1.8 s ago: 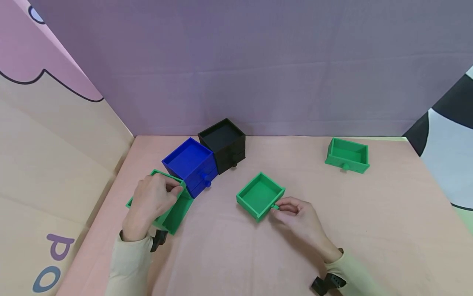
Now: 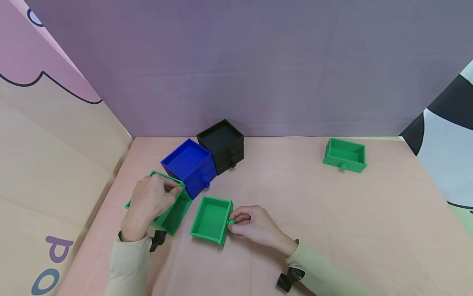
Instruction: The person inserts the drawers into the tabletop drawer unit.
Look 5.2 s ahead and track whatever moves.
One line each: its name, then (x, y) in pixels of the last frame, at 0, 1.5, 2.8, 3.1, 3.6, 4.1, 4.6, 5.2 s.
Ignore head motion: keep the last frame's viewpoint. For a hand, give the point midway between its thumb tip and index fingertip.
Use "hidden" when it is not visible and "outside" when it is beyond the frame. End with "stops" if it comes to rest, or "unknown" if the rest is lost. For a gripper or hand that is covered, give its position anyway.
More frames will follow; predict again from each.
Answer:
green plastic drawer: (212, 220) (187, 218) (183, 216) (182, 216) (181, 216) (180, 214) (177, 213) (175, 213)
right hand: (237, 222) (211, 222) (208, 222) (207, 220) (206, 219) (203, 218) (199, 216) (197, 213)

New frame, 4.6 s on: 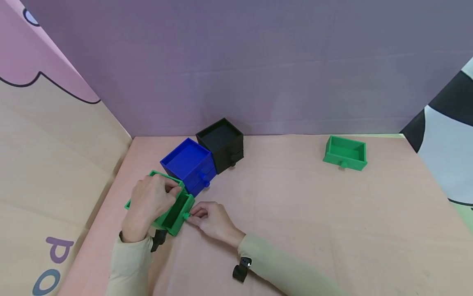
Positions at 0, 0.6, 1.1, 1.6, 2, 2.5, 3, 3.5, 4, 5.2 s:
right hand: (199, 215) (197, 212) (211, 205) (241, 196) (261, 191) (291, 183) (323, 173) (341, 170) (348, 166) (345, 164)

